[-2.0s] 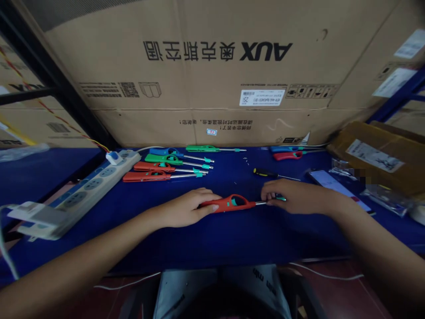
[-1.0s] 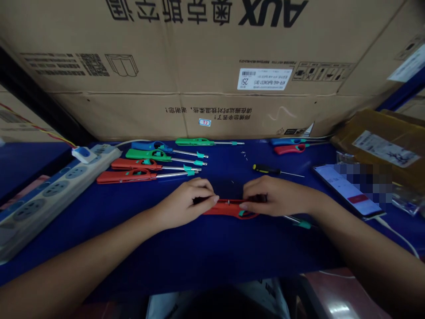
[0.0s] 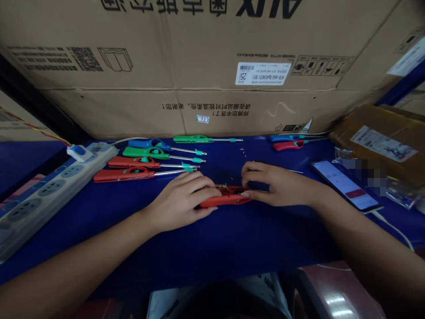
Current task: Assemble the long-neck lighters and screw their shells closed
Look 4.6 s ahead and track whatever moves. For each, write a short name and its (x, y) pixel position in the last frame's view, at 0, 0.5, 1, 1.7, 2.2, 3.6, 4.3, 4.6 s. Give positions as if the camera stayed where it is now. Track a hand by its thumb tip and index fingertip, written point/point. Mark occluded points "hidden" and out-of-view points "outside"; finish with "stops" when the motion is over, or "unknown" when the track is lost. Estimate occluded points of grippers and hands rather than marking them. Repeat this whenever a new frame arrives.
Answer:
red lighter shell half: (224, 201) (224, 218) (226, 207) (234, 209) (235, 208) (235, 216) stops
red lighter shell half: (228, 190) (227, 190) (223, 188) (224, 188) (226, 188) (223, 184) (228, 186) (224, 181)
lighter fuel tank with long metal neck: (256, 203) (226, 194) (226, 197) (229, 194) (230, 193) (225, 190) (225, 202) (225, 202)
small green trigger piece: (238, 206) (238, 211) (238, 202) (241, 198) (241, 195) (240, 192) (245, 200) (245, 198)
left hand: (214, 202)/(220, 196) (216, 223)/(222, 210) (213, 211)/(225, 203) (213, 212)/(230, 204) (217, 213)/(230, 205) (217, 190)/(219, 185) (211, 188)/(217, 186) (211, 189)/(211, 185)
right hand: (245, 196)/(245, 193) (251, 211)/(252, 201) (250, 205)/(231, 196) (247, 197)/(235, 192) (245, 193)/(239, 185) (238, 201)/(236, 189) (258, 194)/(258, 195) (260, 196)/(259, 195)

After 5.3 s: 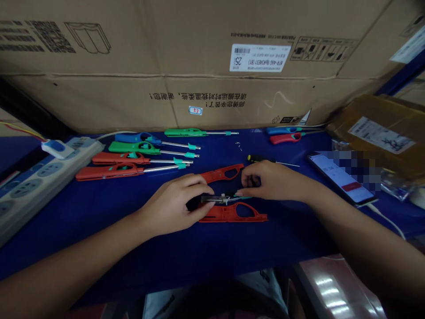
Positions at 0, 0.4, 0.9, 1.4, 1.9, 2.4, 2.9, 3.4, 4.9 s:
red lighter shell half: (230, 214) (230, 214) (230, 214) (230, 214) (226, 214) (219, 215) (222, 204) (216, 206) (231, 205)
lighter fuel tank with long metal neck: (222, 199) (220, 195) (220, 195) (225, 196) (219, 195) (213, 194) (218, 185) (216, 207) (225, 206)
small green trigger piece: (241, 194) (241, 194) (239, 188) (243, 176) (253, 184) stops
left hand: (210, 199)/(214, 196) (203, 182)/(210, 174) (205, 183)/(212, 178) (211, 196)/(214, 193) (213, 219)/(208, 207) (208, 222)/(204, 211) (211, 220)/(204, 198) (204, 212)/(203, 202) (210, 213)/(225, 204)
right hand: (236, 192)/(246, 189) (236, 192)/(244, 189) (238, 190)/(238, 186) (242, 181)/(242, 178) (240, 188)/(237, 186) (221, 196)/(220, 194) (229, 189)/(224, 185) (226, 210)/(224, 209) (240, 181)/(239, 183)

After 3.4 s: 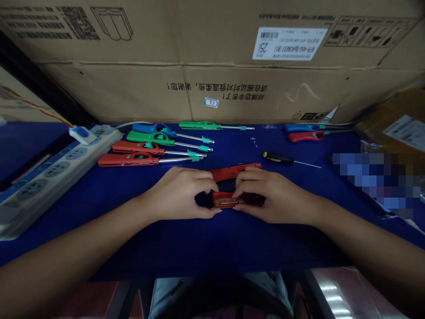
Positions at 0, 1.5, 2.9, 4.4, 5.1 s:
red lighter shell half: (229, 201) (245, 202) (239, 201) (237, 199) (234, 193)
lighter fuel tank with long metal neck: (228, 202) (239, 201) (237, 200) (235, 199) (236, 194)
left hand: (217, 205)/(216, 196) (223, 207)/(238, 199) (225, 206)/(236, 203) (224, 204)/(233, 200) (220, 200)/(227, 192)
right hand: (239, 206)/(237, 204) (256, 177)/(254, 180) (253, 198)/(242, 200) (245, 191)/(244, 194) (252, 194)/(246, 195)

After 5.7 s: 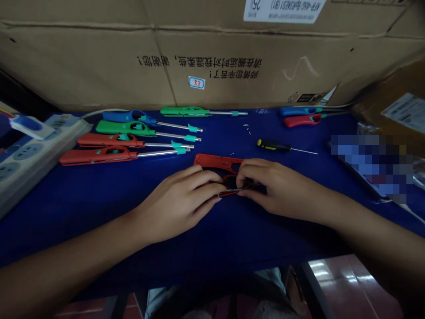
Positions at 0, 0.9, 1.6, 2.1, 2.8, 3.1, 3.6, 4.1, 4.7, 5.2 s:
lighter fuel tank with long metal neck: (230, 191) (233, 194) (228, 193) (228, 193) (233, 193) (235, 195) (236, 196) stops
left hand: (219, 197)/(228, 191) (219, 198)/(229, 194) (219, 197)/(227, 193) (220, 197)/(227, 193) (219, 198)/(228, 198) (218, 200)/(229, 197) (218, 201)/(232, 197) (218, 204)/(233, 199) (216, 204)/(231, 201) (216, 204)/(230, 202)
right hand: (242, 190)/(239, 189) (246, 192)/(239, 195) (238, 195)/(231, 196) (236, 195)/(229, 196) (244, 189)/(236, 196) (248, 190)/(240, 197) (245, 190)/(240, 197) (248, 194)/(239, 200) (247, 194)/(239, 199) (249, 190)/(244, 197)

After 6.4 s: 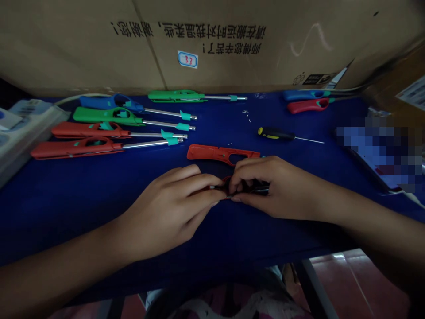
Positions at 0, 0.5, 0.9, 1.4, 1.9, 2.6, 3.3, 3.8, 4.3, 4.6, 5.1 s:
lighter fuel tank with long metal neck: (230, 196) (231, 196) (231, 196) (232, 197) (232, 198) (233, 197) (235, 196) (235, 196) (250, 189) stops
right hand: (239, 195)/(231, 198) (241, 190)/(231, 198) (240, 195)/(234, 198) (243, 191)/(235, 198) (242, 193)/(233, 201) (246, 191)/(238, 200) (250, 189)/(240, 195) (250, 189)/(241, 196) (256, 163)/(251, 161) (263, 166)/(264, 158) (266, 165)/(262, 161)

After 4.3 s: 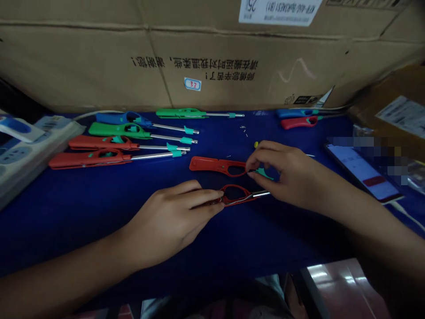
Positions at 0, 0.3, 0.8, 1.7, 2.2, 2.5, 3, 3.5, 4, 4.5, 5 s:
lighter fuel tank with long metal neck: (247, 198) (248, 198) (248, 198) (258, 196) (230, 201) (230, 202) (229, 200) (231, 200) (230, 201) (229, 201) hidden
small green trigger piece: (264, 174) (264, 174) (260, 173) (228, 194) stops
right hand: (253, 174)/(248, 172) (259, 176)/(261, 169) (262, 176)/(258, 172) (240, 196)/(238, 202) (238, 192)/(239, 201) (239, 192)/(239, 199) (238, 193)/(236, 198) (240, 194)/(235, 202) (238, 194)/(239, 197) (239, 193)/(241, 197) (230, 199)/(238, 198)

